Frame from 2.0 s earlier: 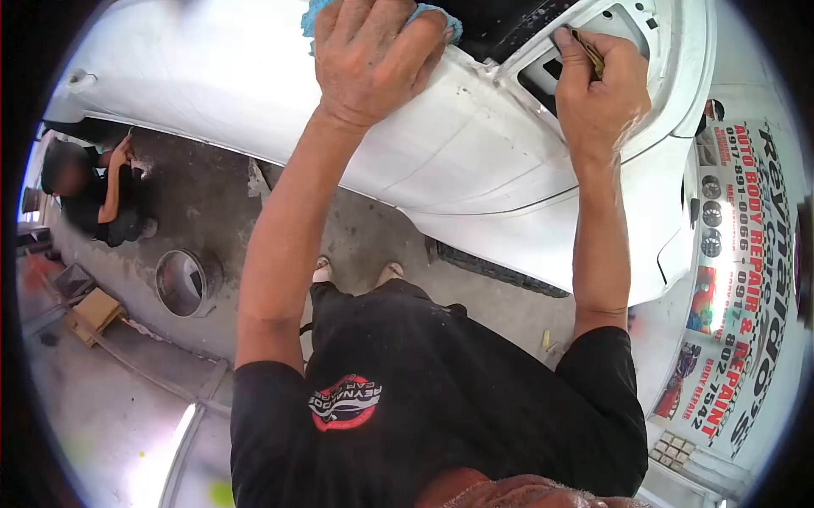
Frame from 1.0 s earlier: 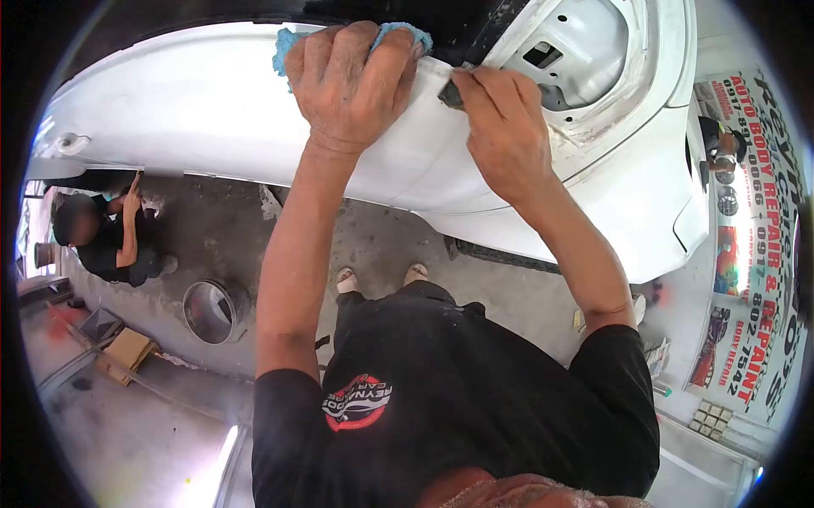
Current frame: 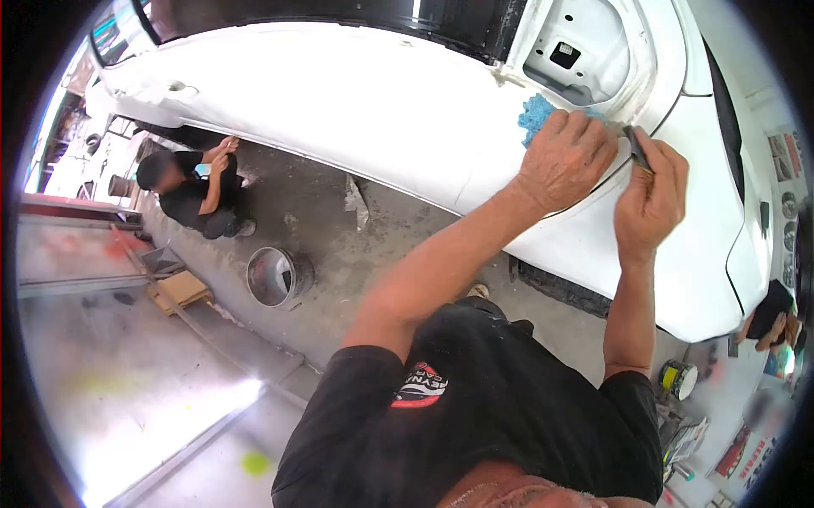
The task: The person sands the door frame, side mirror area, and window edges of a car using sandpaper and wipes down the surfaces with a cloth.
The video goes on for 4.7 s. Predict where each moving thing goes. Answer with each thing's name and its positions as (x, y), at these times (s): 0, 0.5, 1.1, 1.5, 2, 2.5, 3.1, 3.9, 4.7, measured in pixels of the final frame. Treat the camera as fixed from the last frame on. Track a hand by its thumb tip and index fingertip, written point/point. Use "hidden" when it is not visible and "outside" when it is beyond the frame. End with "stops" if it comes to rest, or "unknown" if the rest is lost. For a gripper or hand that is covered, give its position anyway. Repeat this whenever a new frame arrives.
blue cloth: (541, 117) (396, 40) (542, 121) (420, 92) (359, 191) (377, 187) (384, 187) (391, 196) (387, 204)
folded dark sandpaper with yellow backing: (637, 150) (666, 229) (664, 217) (609, 141) (565, 113) (555, 102) (532, 83) (534, 64) (531, 95)
left hand: (600, 156)/(600, 147) (417, 54)/(412, 41) (602, 141)/(614, 133) (434, 103)/(435, 91) (361, 182)/(359, 177) (378, 174)/(377, 171) (387, 175)/(386, 173) (392, 185)/(392, 184) (390, 194)/(389, 191)
right hand: (640, 158)/(637, 131) (665, 232)/(669, 214) (663, 218)/(667, 201) (619, 149)/(619, 136) (581, 113)/(570, 106) (572, 106)/(556, 95) (539, 87)/(528, 77) (531, 72)/(524, 58) (550, 100)/(533, 87)

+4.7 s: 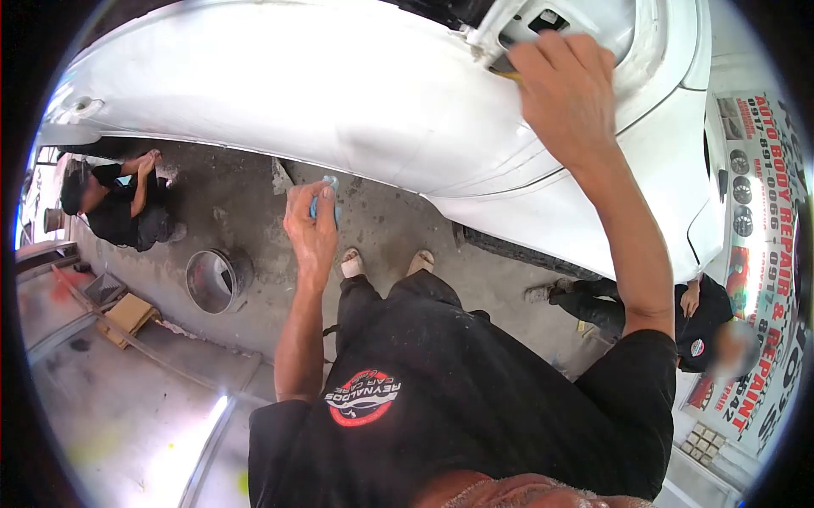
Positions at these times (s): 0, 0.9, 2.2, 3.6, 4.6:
blue cloth: (326, 201) (352, 182) (565, 228) (726, 109) (714, 127)
folded dark sandpaper with yellow backing: (507, 66) (494, 43) (610, 159) (639, 86) (573, 121)
left hand: (327, 188)/(326, 184) (360, 171)/(360, 165) (621, 124)/(614, 123) (647, 86)/(647, 76) (557, 106)/(590, 102)
right hand: (529, 72)/(512, 57) (517, 42)/(513, 35) (573, 219)/(600, 154) (717, 92)/(751, 89) (732, 108)/(767, 103)

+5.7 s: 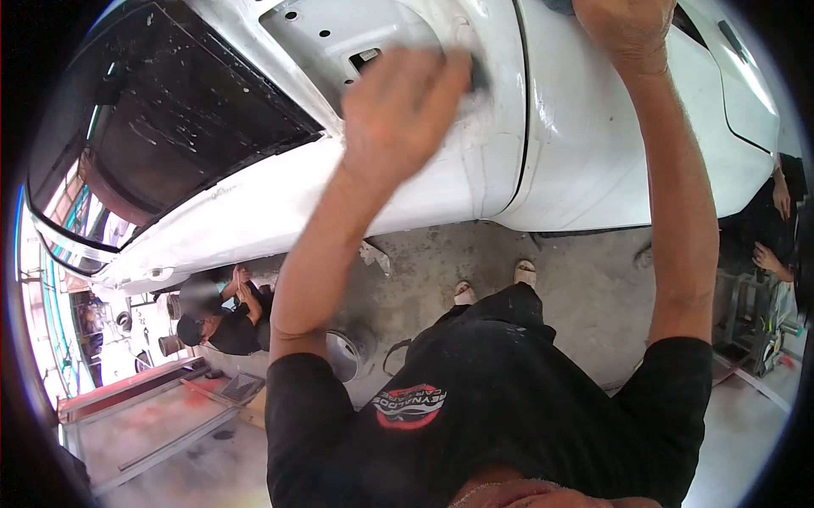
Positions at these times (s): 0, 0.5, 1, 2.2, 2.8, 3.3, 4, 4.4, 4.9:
blue cloth: (560, 5) outside outside outside outside outside (343, 37) (414, 102) (431, 88)
folded dark sandpaper with yellow backing: (473, 74) (419, 6) (310, 94) (216, 16) (160, 13) (237, 17) (328, 268) (316, 302) (298, 251)
left hand: (432, 79)/(464, 54) (396, 17)/(392, 9) (303, 111)/(305, 86) outside/(202, 1) (173, 5)/(163, 4) (234, 22)/(226, 11) (333, 257)/(324, 251) (321, 292)/(311, 287) (301, 246)/(293, 237)

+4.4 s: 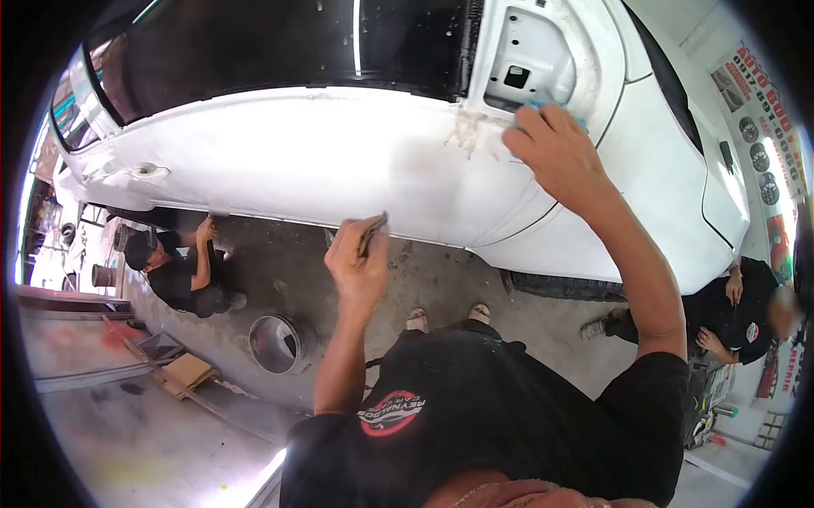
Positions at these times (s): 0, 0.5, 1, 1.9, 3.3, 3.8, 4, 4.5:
blue cloth: (549, 114) (557, 112) (579, 115) (579, 119) (584, 123) (583, 139) (584, 138) (595, 140)
folded dark sandpaper with yellow backing: (371, 235) (391, 176) (473, 117) (439, 113) (463, 105) (464, 111) (450, 108) (487, 119)
left hand: (380, 227)/(377, 218) (393, 174)/(398, 160) (452, 122)/(460, 109) (427, 128)/(434, 115) (443, 107)/(464, 100) (445, 103)/(466, 105) (433, 107)/(448, 100) (477, 119)/(486, 115)
right hand: (534, 147)/(519, 143) (534, 150)/(519, 139) (572, 121)/(573, 104) (574, 120)/(587, 109) (578, 120)/(582, 108) (572, 119)/(580, 110) (569, 116)/(581, 109) (582, 114)/(594, 101)

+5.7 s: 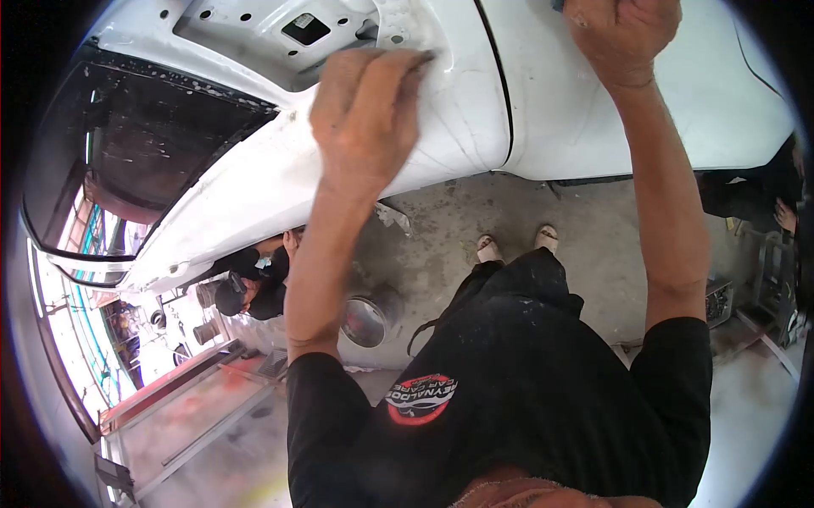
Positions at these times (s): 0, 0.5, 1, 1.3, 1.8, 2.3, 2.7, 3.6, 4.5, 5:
blue cloth: (558, 5) outside outside outside outside (633, 15) (623, 31) (373, 165) hidden hidden
folded dark sandpaper with yellow backing: (420, 61) (494, 57) outside outside (441, 105) (443, 220) (444, 260) (413, 344) (364, 308) (356, 320)
left hand: (407, 71)/(414, 56) (490, 62)/(490, 62) outside unknown

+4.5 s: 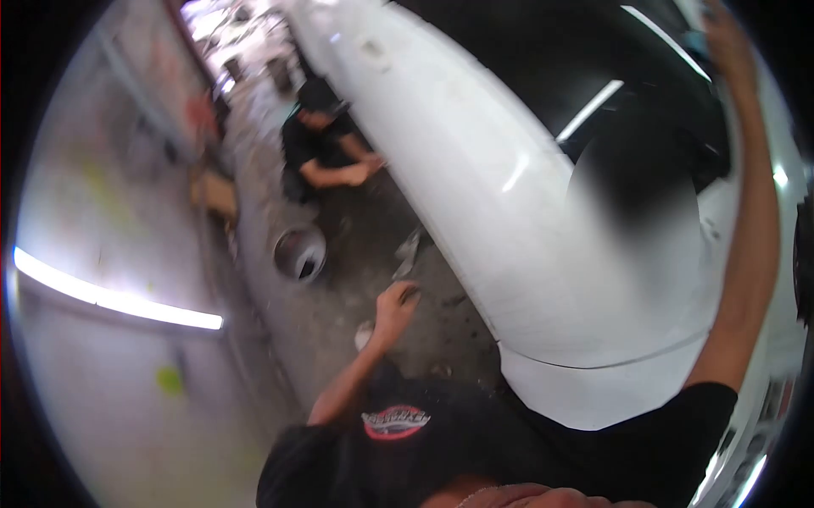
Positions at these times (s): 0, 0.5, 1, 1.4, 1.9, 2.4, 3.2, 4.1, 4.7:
blue cloth: (698, 44) (716, 84) (732, 133) (740, 180) (605, 318) (532, 300) (525, 329) (755, 149) hidden
folded dark sandpaper with yellow backing: (408, 293) (369, 278) (340, 266) (322, 259) (434, 236) (526, 277) (558, 305) (665, 410) (757, 242)

